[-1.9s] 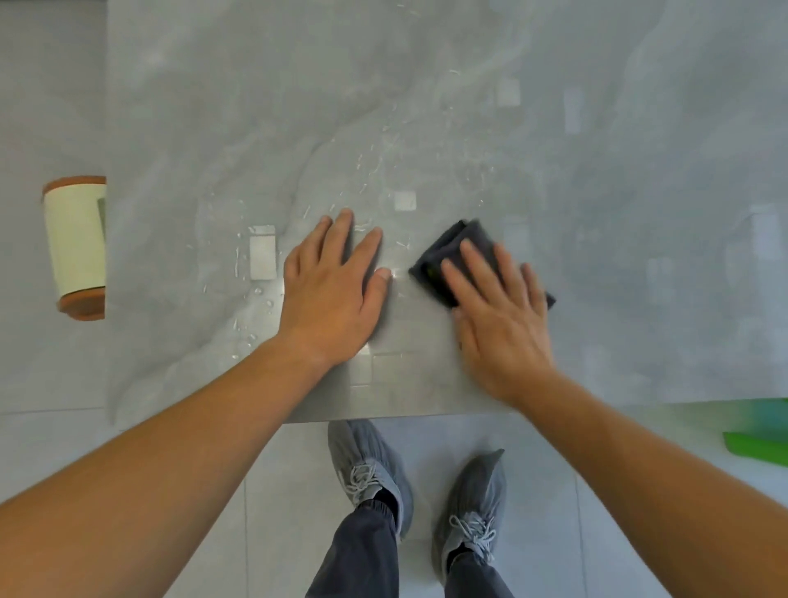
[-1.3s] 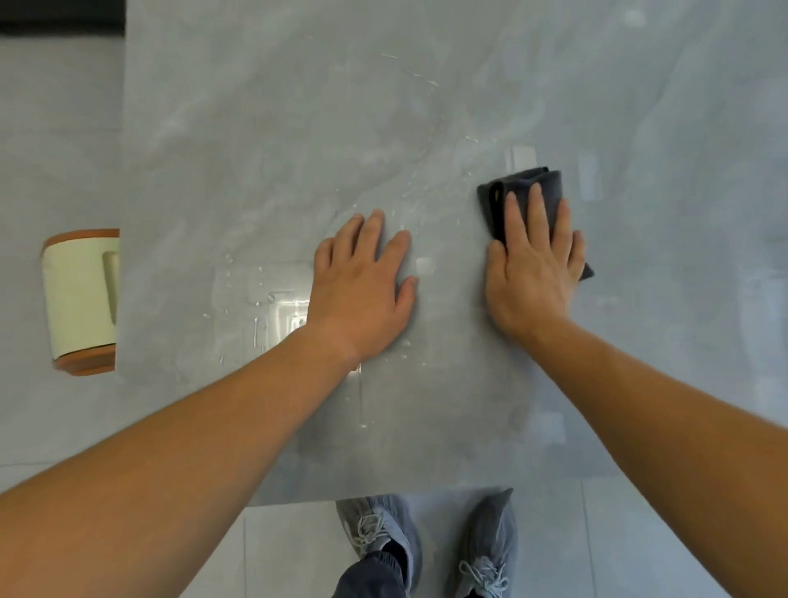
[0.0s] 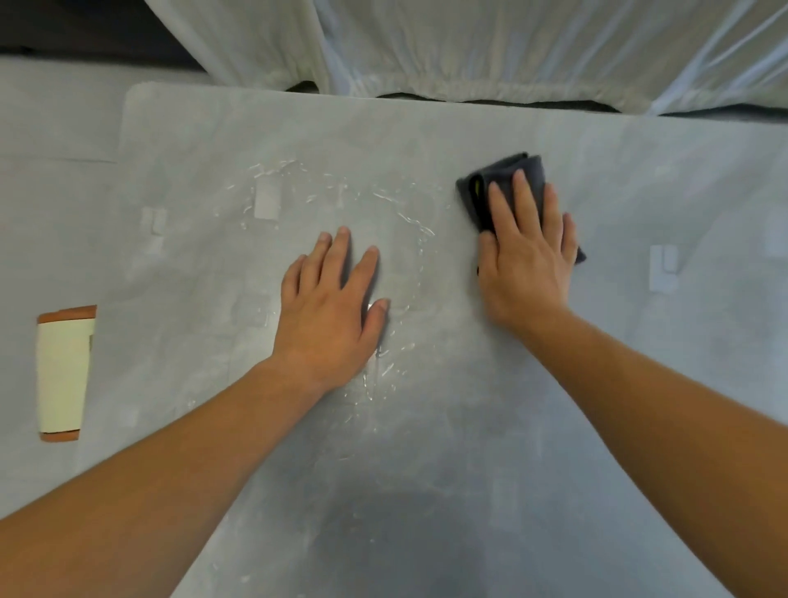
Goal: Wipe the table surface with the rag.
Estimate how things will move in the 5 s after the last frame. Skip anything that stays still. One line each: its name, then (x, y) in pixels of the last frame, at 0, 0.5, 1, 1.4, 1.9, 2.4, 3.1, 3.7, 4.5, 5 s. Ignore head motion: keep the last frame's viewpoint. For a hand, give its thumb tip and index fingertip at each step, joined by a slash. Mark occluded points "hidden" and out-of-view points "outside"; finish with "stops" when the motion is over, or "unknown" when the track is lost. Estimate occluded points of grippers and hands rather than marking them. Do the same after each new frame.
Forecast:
dark gray folded rag: (513, 207) (506, 146) (431, 132) (409, 136) (428, 221) (426, 307) (449, 292) (405, 357) (440, 464) (455, 541)
left hand: (379, 297)/(368, 249) (375, 295)/(369, 250) (353, 287)/(340, 238) (356, 290)/(339, 233) (357, 291)/(334, 230) (351, 343)/(336, 285) (316, 403)/(306, 340) (306, 461)/(300, 392) (304, 585)/(293, 514) (290, 586)/(293, 515)
right hand: (489, 233)/(496, 188) (478, 164)/(492, 118) (407, 165)/(411, 119) (388, 171)/(387, 126) (418, 264)/(407, 218) (418, 353)/(404, 308) (429, 322)/(437, 271) (379, 388)/(390, 338) (428, 500)/(425, 440) (438, 575)/(447, 515)

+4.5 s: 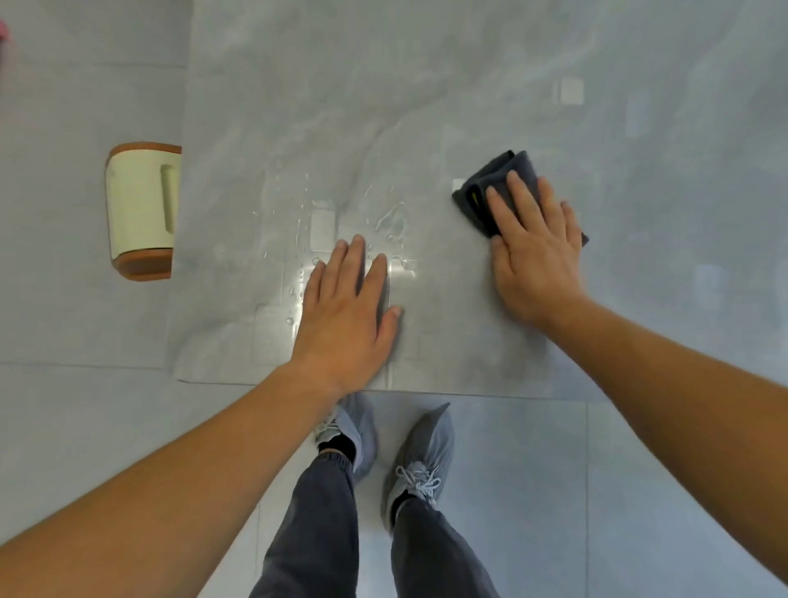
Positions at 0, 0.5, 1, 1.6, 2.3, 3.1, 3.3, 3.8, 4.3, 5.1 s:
dark gray folded rag: (511, 201) (527, 268) (435, 241) (388, 212) (406, 131) (392, 21) outside outside outside outside
left hand: (394, 301)/(378, 253) (382, 305)/(377, 259) (318, 250)/(310, 203) (296, 235)/(300, 206) (289, 177)/(290, 159) (297, 43)/(282, 3) (298, 44)/(286, 15) (297, 42)/(286, 19) (290, 48)/(276, 16) (280, 115)/(271, 66)
right hand: (501, 235)/(495, 189) (512, 302)/(517, 252) (411, 273)/(422, 227) (368, 246)/(373, 201) (383, 157)/(395, 117) (376, 61)/(374, 23) outside outside outside (370, 15)/outside

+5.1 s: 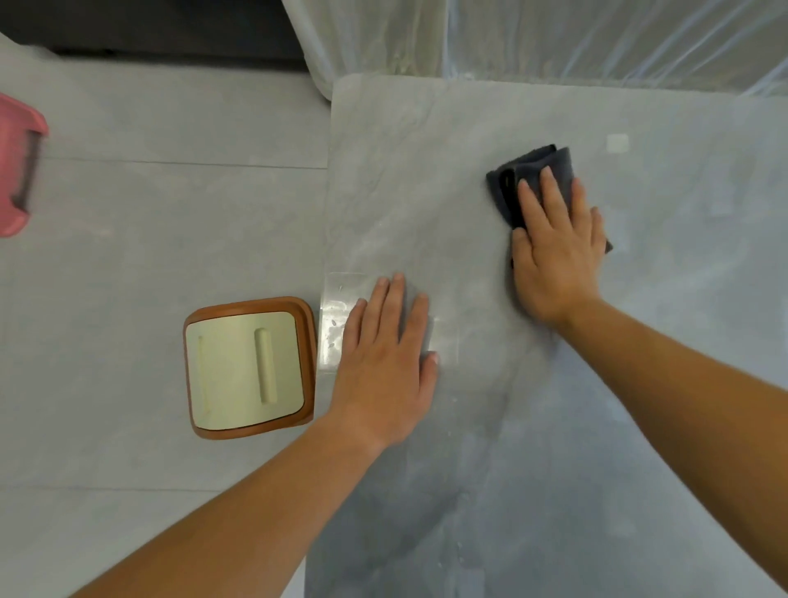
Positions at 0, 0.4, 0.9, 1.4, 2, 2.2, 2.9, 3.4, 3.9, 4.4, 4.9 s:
dark gray folded rag: (542, 197) (519, 289) (515, 362) (512, 450) (469, 577) (457, 572) (395, 459) (387, 408) (398, 361) (396, 329) (389, 282)
left hand: (433, 345)/(419, 287) (413, 426)/(401, 366) (398, 461)/(391, 396) (394, 543)/(387, 476) (379, 583)/(378, 531) (367, 570)/(358, 519) (320, 499)/(321, 444) (307, 489)/(324, 439) (347, 483)/(311, 423) (367, 450)/(330, 388) (372, 401)/(340, 339)
right hand: (519, 227)/(525, 182) (507, 326)/(501, 277) (503, 401)/(504, 349) (506, 495)/(498, 438) outside/(452, 572) outside/(441, 567) (375, 488)/(373, 440) (374, 442)/(364, 391) (393, 394)/(379, 345) (394, 368)/(375, 323) (393, 320)/(364, 283)

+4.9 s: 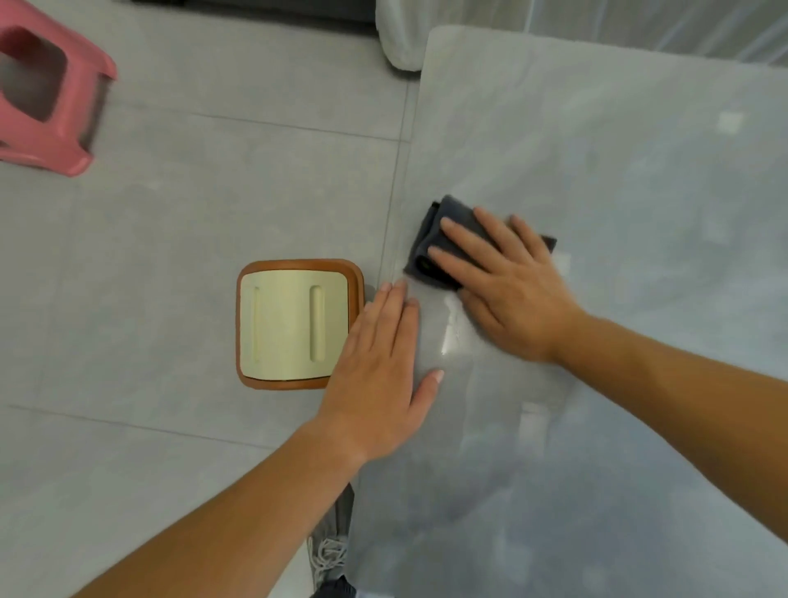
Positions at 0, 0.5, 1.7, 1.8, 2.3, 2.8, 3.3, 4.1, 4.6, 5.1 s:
dark gray folded rag: (465, 247) (489, 120) (520, 35) (490, 60) (473, 88) (482, 55) (527, 114) (425, 355) (440, 472) (452, 530)
left hand: (436, 365)/(408, 300) (459, 274)/(439, 221) (462, 264)/(438, 223) (463, 263)/(439, 223) (460, 268)/(437, 222) (458, 303)/(441, 254) (446, 353)/(421, 298) (419, 464)/(374, 402) (391, 501)/(382, 441) (389, 515)/(358, 438)
right hand: (465, 286)/(438, 245) (483, 158)/(464, 118) (512, 35)/(529, 14) (484, 86)/(497, 66) (459, 112)/(460, 60) (468, 77)/(475, 25) (508, 137)/(518, 82) (416, 386)/(391, 336) (430, 502)/(406, 451) (435, 560)/(422, 500)

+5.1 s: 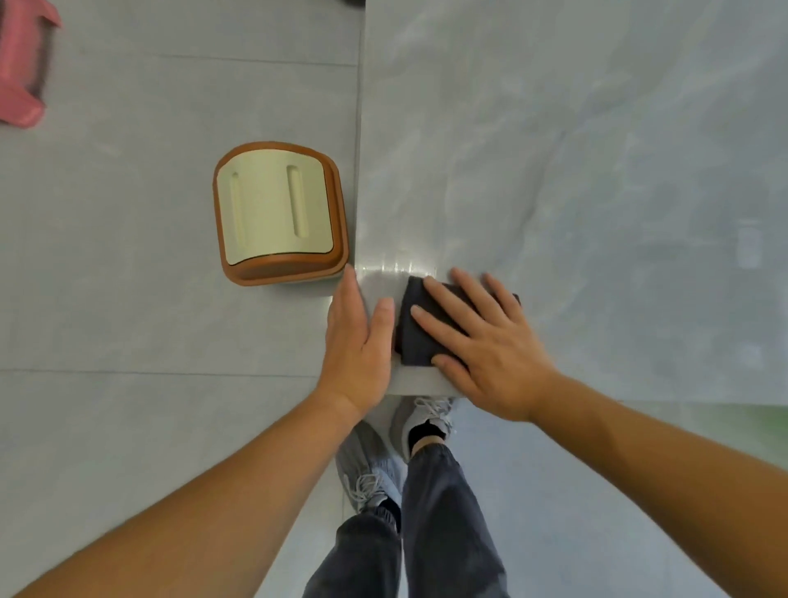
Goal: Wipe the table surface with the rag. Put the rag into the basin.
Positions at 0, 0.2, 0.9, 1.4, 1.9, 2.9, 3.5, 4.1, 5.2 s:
dark gray folded rag: (446, 321) (434, 223) (442, 352) (484, 339) (534, 380) outside outside outside outside
left hand: (385, 294)/(350, 258) (377, 301)/(354, 268) (387, 328)/(354, 283) (464, 325)/(454, 294) (532, 338)/(520, 330) outside outside outside outside
right hand: (433, 349)/(416, 300) (418, 243)/(416, 193) (425, 381)/(417, 331) (477, 367)/(482, 314) (550, 408)/(561, 356) outside outside outside outside

